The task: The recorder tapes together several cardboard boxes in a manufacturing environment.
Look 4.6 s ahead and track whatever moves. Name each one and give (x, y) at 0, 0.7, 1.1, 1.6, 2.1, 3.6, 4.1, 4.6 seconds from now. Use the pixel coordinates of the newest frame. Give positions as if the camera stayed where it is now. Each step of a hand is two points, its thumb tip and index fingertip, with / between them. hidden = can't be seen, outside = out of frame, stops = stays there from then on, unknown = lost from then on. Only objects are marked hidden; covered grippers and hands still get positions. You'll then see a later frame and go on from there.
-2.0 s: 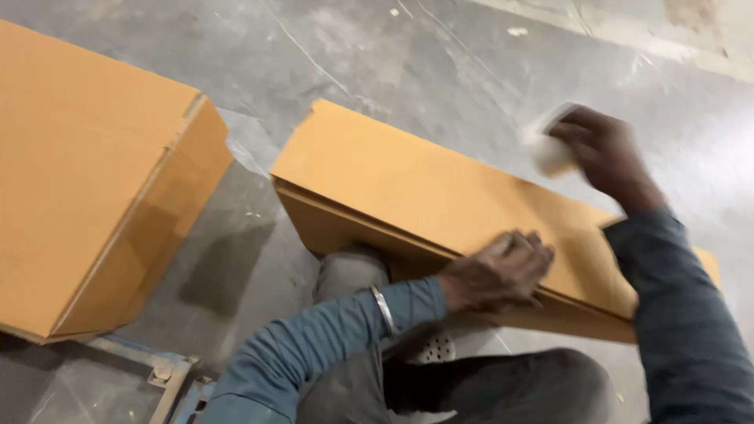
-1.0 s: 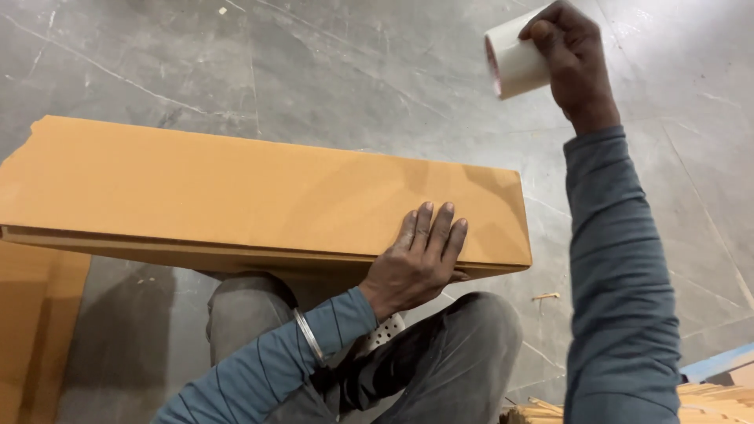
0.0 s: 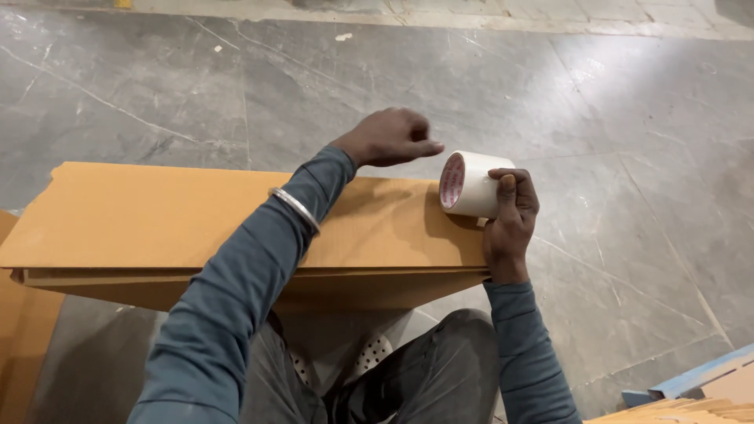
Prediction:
roll of clear packing tape: (475, 185) (457, 161) (451, 155) (452, 199) (461, 248) (451, 224) stops
left hand: (436, 161)/(419, 166) (414, 154)/(385, 173) (452, 173)/(463, 139) (443, 141)/(442, 137) (419, 136)/(414, 144) (384, 161)/(380, 152) (453, 154)/(433, 169) (446, 132)/(428, 170)
right hand: (509, 177)/(495, 179) (492, 153)/(478, 155) (479, 151)/(464, 160) (442, 216)/(486, 143) (465, 258)/(496, 196) (468, 232)/(479, 198) (473, 240)/(486, 206) (470, 241)/(484, 208)

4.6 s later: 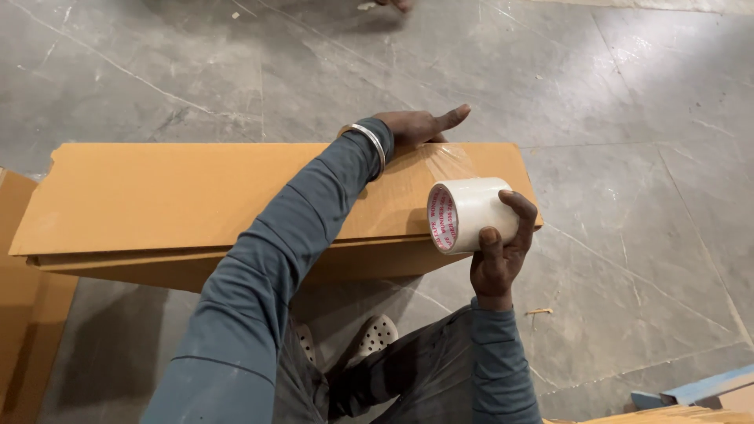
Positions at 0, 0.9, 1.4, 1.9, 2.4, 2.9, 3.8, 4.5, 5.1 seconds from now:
flat brown cardboard box: (283, 212) (283, 212) (283, 212) (283, 212) (297, 203) (285, 192) stops
roll of clear packing tape: (470, 216) (466, 213) (460, 259) (448, 278) (438, 276) (439, 261) (441, 263) (420, 270) (412, 289)
left hand: (469, 110)/(447, 151) (417, 239)/(416, 195) (408, 226)/(413, 189) (407, 236)/(415, 194) (496, 245)/(486, 183) (483, 112)/(440, 136) (460, 237)/(465, 216) (456, 243)/(457, 231) (460, 224)/(458, 224)
right hand: (489, 232)/(506, 195) (497, 206)/(495, 197) (472, 239)/(475, 238) (457, 264)/(460, 265) (446, 249)/(448, 248) (439, 242)/(439, 245) (455, 250)/(467, 232) (442, 240)/(437, 234) (431, 274)/(430, 270)

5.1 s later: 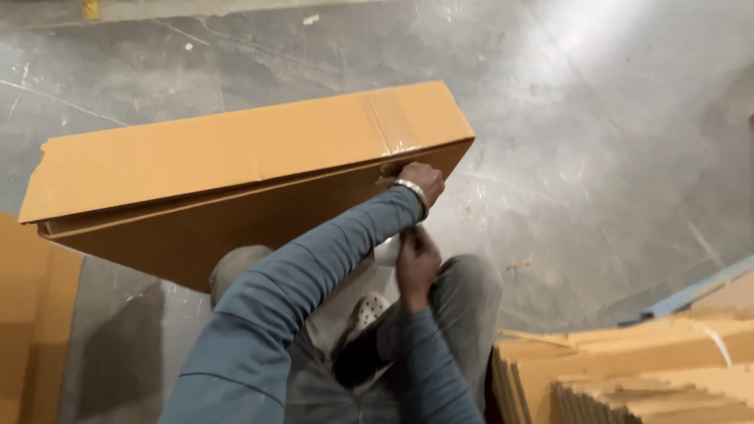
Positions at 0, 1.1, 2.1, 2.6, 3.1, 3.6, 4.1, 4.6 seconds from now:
flat brown cardboard box: (253, 177) (260, 192) (253, 192) (260, 191) (251, 201) (265, 203) (389, 156) (373, 140)
roll of clear packing tape: (392, 249) (408, 219) (425, 187) (429, 198) (396, 223) (467, 205) (413, 152) (327, 137)
left hand: (428, 182)/(426, 183) (433, 115)/(390, 100) (426, 116)/(391, 108) (428, 114)/(389, 99) (426, 108)/(389, 106) (99, 206)/(54, 167) (254, 154)/(225, 136) (325, 102)/(332, 92)
right hand: (406, 230)/(406, 228) (432, 211)/(426, 215) (434, 188)/(434, 193) (446, 195)/(443, 197) (415, 215)/(413, 217) (494, 206)/(493, 204) (467, 132)/(464, 128) (343, 105)/(334, 84)

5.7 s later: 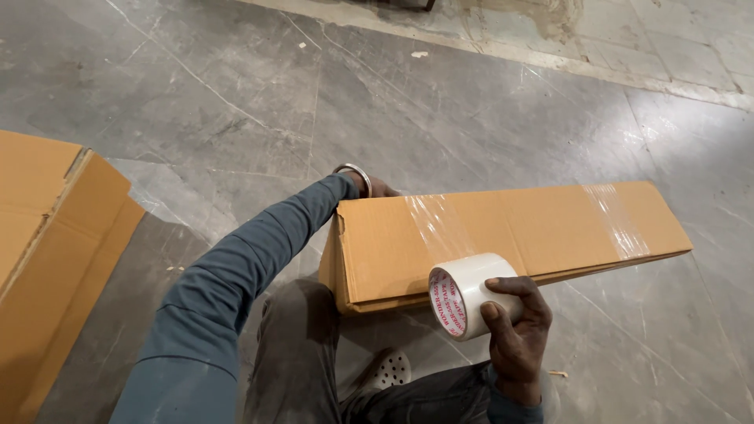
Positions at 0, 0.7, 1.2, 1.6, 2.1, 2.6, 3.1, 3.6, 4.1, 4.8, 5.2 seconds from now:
flat brown cardboard box: (501, 245) (501, 245) (501, 245) (501, 245) (509, 250) (514, 242) (515, 233) (520, 239) (521, 235) (492, 221) (492, 221)
roll of clear packing tape: (474, 296) (477, 292) (478, 288) (471, 297) (454, 305) (451, 300) (439, 310) (428, 311) (438, 302) (427, 291) (417, 294)
left hand: (387, 205)/(388, 198) (432, 189)/(424, 196) (406, 184)/(422, 189) (408, 267)/(410, 233) (397, 273)/(404, 234) (403, 269)/(406, 229) (410, 272)/(406, 228) (489, 280)/(476, 209) (484, 173)/(430, 183) (453, 262)/(450, 252) (443, 276)/(441, 265)
right hand: (486, 304)/(492, 287) (490, 298)/(496, 285) (495, 291)/(499, 278) (488, 298)/(490, 284) (455, 286)/(458, 285) (457, 295)/(461, 298) (443, 305)/(448, 309) (435, 294)/(434, 297) (436, 286)/(438, 292) (435, 280)/(442, 261) (428, 276)/(431, 259)

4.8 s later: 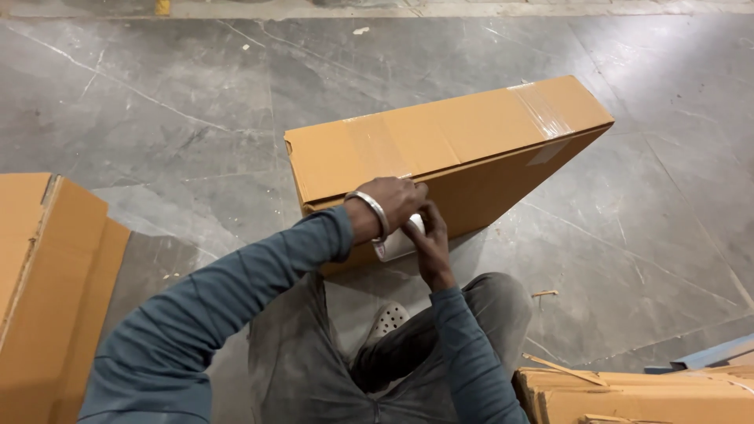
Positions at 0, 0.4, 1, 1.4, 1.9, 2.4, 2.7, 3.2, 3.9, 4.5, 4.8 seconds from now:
flat brown cardboard box: (442, 163) (442, 163) (442, 163) (442, 163) (447, 152) (448, 151) (447, 142) (450, 139) (445, 143) stops
roll of clear packing tape: (398, 237) (397, 249) (393, 249) (407, 260) (425, 230) (380, 242) (395, 201) (401, 198) (378, 228) (411, 205) (420, 199)
left hand: (414, 203)/(411, 196) (414, 223)/(411, 214) (411, 226)/(411, 214) (413, 210)/(408, 210) (416, 115)/(398, 88) (417, 136)/(377, 121) (414, 134)/(375, 124) (420, 128)/(378, 127) stops
right hand: (403, 225)/(407, 208) (403, 229)/(404, 214) (407, 223)/(404, 218) (421, 241)/(418, 238) (440, 230)/(438, 220) (404, 232)/(400, 230) (403, 205)/(406, 203) (414, 200)/(416, 195) (380, 232)/(383, 227) (426, 204)/(428, 202) (441, 194)/(442, 195)

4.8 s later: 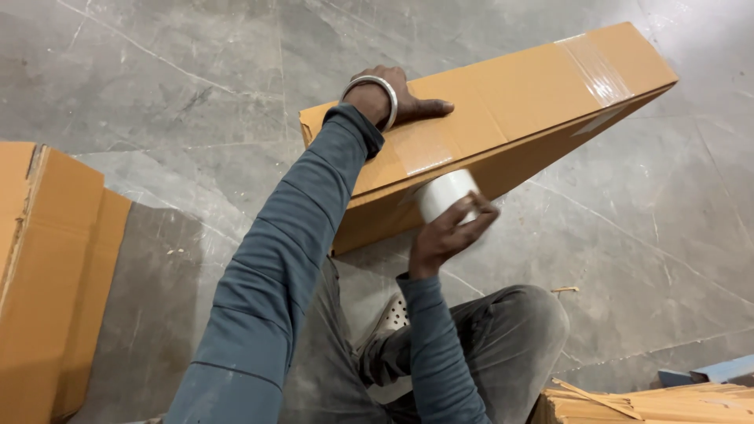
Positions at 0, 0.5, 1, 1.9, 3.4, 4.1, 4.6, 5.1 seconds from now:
flat brown cardboard box: (481, 127) (480, 122) (476, 125) (489, 132) (427, 119) outside outside outside
roll of clear packing tape: (449, 200) (476, 188) (446, 200) (440, 215) (393, 239) outside (10, 300) (183, 196)
left hand: (451, 115)/(396, 103) (448, 111)/(396, 104) (449, 113)/(396, 106) (437, 121)/(393, 117) (349, 136)/(340, 127) outside/(4, 331) outside outside
right hand: (476, 198)/(475, 197) (499, 193)/(496, 190) (470, 202)/(470, 199) (459, 217)/(457, 215) (409, 226)/(409, 233) outside (3, 312)/(11, 296) (173, 185)/(187, 182)

